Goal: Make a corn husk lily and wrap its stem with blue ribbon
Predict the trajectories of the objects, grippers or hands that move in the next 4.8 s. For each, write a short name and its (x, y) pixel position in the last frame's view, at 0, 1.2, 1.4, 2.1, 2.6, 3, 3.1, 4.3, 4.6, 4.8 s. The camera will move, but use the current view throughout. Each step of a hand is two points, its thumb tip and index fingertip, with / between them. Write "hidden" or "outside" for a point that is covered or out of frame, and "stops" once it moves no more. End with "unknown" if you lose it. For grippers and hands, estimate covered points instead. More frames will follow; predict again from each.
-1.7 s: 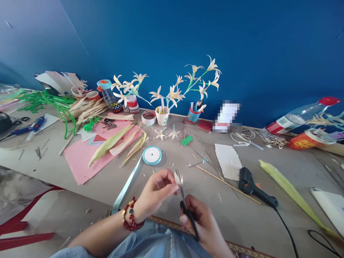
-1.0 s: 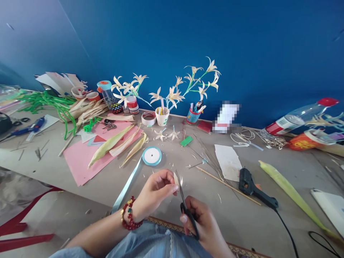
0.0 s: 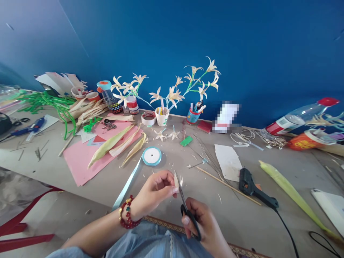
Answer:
black-handled scissors: (186, 207) (207, 196) (208, 192) (202, 184) stops
small corn husk petal: (177, 187) (185, 188) (188, 190) (184, 188) (185, 186) (188, 185) (190, 186) (190, 186) (196, 187) (191, 187)
left hand: (181, 187)/(174, 192) (182, 189)/(178, 192) (184, 190)/(180, 194) (181, 189)/(181, 187) (179, 187)/(182, 192) (181, 185)/(186, 182) (183, 187)/(188, 186) (181, 184)/(186, 183) (174, 178)/(178, 181) (181, 187)/(185, 187)
right hand: (182, 215)/(190, 219) (209, 201)/(218, 202) (210, 199)/(219, 204) (193, 188)/(191, 194) (194, 190)/(194, 197) (201, 190)/(202, 198) (199, 190)/(201, 199) (198, 189)/(199, 196) (201, 189)/(202, 195) (198, 190)/(199, 197)

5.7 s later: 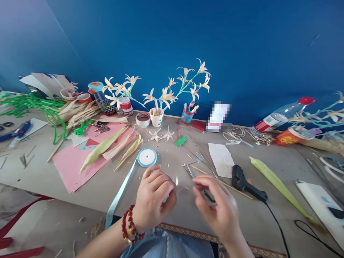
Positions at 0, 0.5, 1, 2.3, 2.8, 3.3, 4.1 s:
small corn husk petal: hidden hidden (179, 189) (180, 193) (180, 198) (179, 196) (180, 199)
left hand: (171, 188)/(176, 195) (171, 189)/(175, 196) (172, 189)/(176, 196) (170, 191)/(180, 192) (177, 190)/(173, 195) (179, 189)/(175, 197) (176, 190)/(175, 198)
right hand: (197, 187)/(195, 186) (193, 187)/(189, 190) (183, 188)/(184, 197) (186, 190)/(186, 200) (187, 192)/(186, 201) (183, 196)/(183, 202) (185, 198)/(187, 203)

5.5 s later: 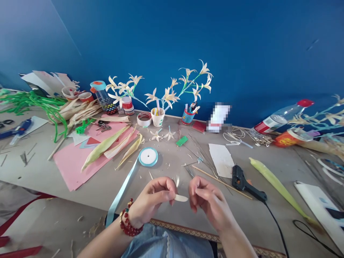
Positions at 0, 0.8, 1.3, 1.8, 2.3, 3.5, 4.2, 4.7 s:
black-handled scissors: (191, 175) (191, 175) (191, 175) (191, 175) (191, 175) (191, 175) (203, 189) (202, 204)
small corn husk petal: (181, 198) (186, 195) (181, 192) (172, 155) (170, 149) stops
long curved corn husk strip: (177, 181) (177, 181) (177, 181) (177, 181) (177, 181) (179, 200) (179, 173) (169, 172)
left hand: (176, 194)/(173, 198) (174, 190)/(175, 195) (176, 189)/(173, 194) (163, 188)/(165, 189) (161, 190)/(164, 196) (179, 184)/(177, 191) (176, 186)/(173, 191) (170, 176)/(167, 180)
right hand: (193, 191)/(194, 197) (189, 193)/(193, 200) (189, 186)/(186, 191) (176, 156)/(176, 159) (179, 148)/(176, 150) (184, 194)/(183, 191) (207, 200)/(209, 197) (206, 215)/(198, 210)

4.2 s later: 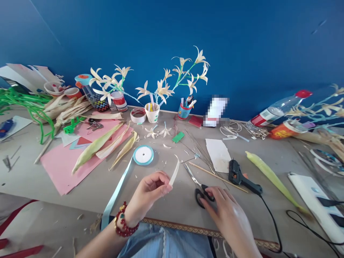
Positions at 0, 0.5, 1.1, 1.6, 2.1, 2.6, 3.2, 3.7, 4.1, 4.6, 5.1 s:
black-handled scissors: (200, 188) (198, 209) (179, 205) (179, 205) (181, 206) (183, 211) (182, 208) (182, 208) (183, 209) (185, 208) (213, 215)
long curved corn husk strip: (175, 173) (164, 173) (165, 170) (165, 170) (166, 169) (170, 169) (172, 166) (170, 167) (172, 168) (177, 175) (173, 173)
left hand: (171, 187)/(168, 191) (166, 177)/(162, 180) (170, 174)/(168, 180) (170, 175)/(168, 181) (171, 176)/(169, 181) (172, 181)/(171, 191) (174, 182)/(171, 192) (173, 183)/(171, 193) (173, 185)/(170, 195) (171, 182)/(170, 190) (165, 181)/(164, 187)
right hand: (204, 197)/(206, 194) (203, 215)/(195, 208) (188, 221)/(181, 213) (185, 220)/(184, 215) (184, 217)/(187, 217) (190, 222)/(189, 220) (185, 219)/(188, 218) (184, 219)/(189, 219) (185, 219)/(191, 221) (185, 216)/(191, 219) (212, 225)/(203, 208)

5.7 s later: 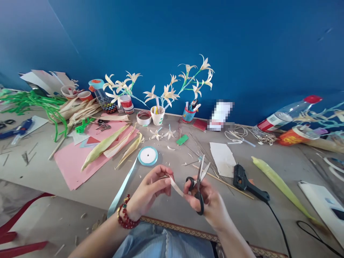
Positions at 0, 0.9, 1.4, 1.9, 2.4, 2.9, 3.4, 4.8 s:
black-handled scissors: (197, 186) (200, 183) (194, 217) (194, 220) (193, 217) (191, 216) (191, 214) (193, 204)
long curved corn husk strip: (176, 186) (172, 182) (172, 179) (172, 180) (172, 183) (172, 181) (172, 180) (172, 177)
left hand: (172, 182)/(174, 179) (173, 180)/(170, 184) (169, 175)/(167, 181) (169, 175)/(167, 183) (176, 182)/(172, 189) (177, 182)/(172, 191) (177, 182)/(173, 190) (173, 178)/(174, 188)
right hand: (183, 193)/(189, 190) (186, 190)/(190, 186) (198, 234)/(199, 233) (197, 233)/(198, 232) (196, 228)/(194, 228) (191, 225)/(193, 226) (192, 225)/(194, 225) (192, 207)/(198, 214)

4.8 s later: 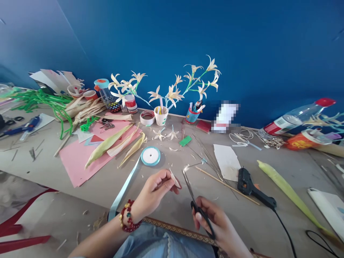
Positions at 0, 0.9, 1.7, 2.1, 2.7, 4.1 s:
black-handled scissors: (196, 206) (188, 211) (189, 211) (189, 212) (189, 213) (190, 216)
long curved corn husk strip: (175, 178) (175, 171) stops
left hand: (176, 179)/(176, 189) (175, 181)/(173, 191) (176, 183)/(173, 192) (176, 183)/(173, 192) (176, 184)/(174, 194) (176, 186)/(172, 196)
right hand: (195, 210)/(201, 217) (189, 222)/(191, 222) (189, 222)/(192, 224) (188, 223)/(193, 224) (187, 220)/(195, 224) (191, 225)/(194, 227)

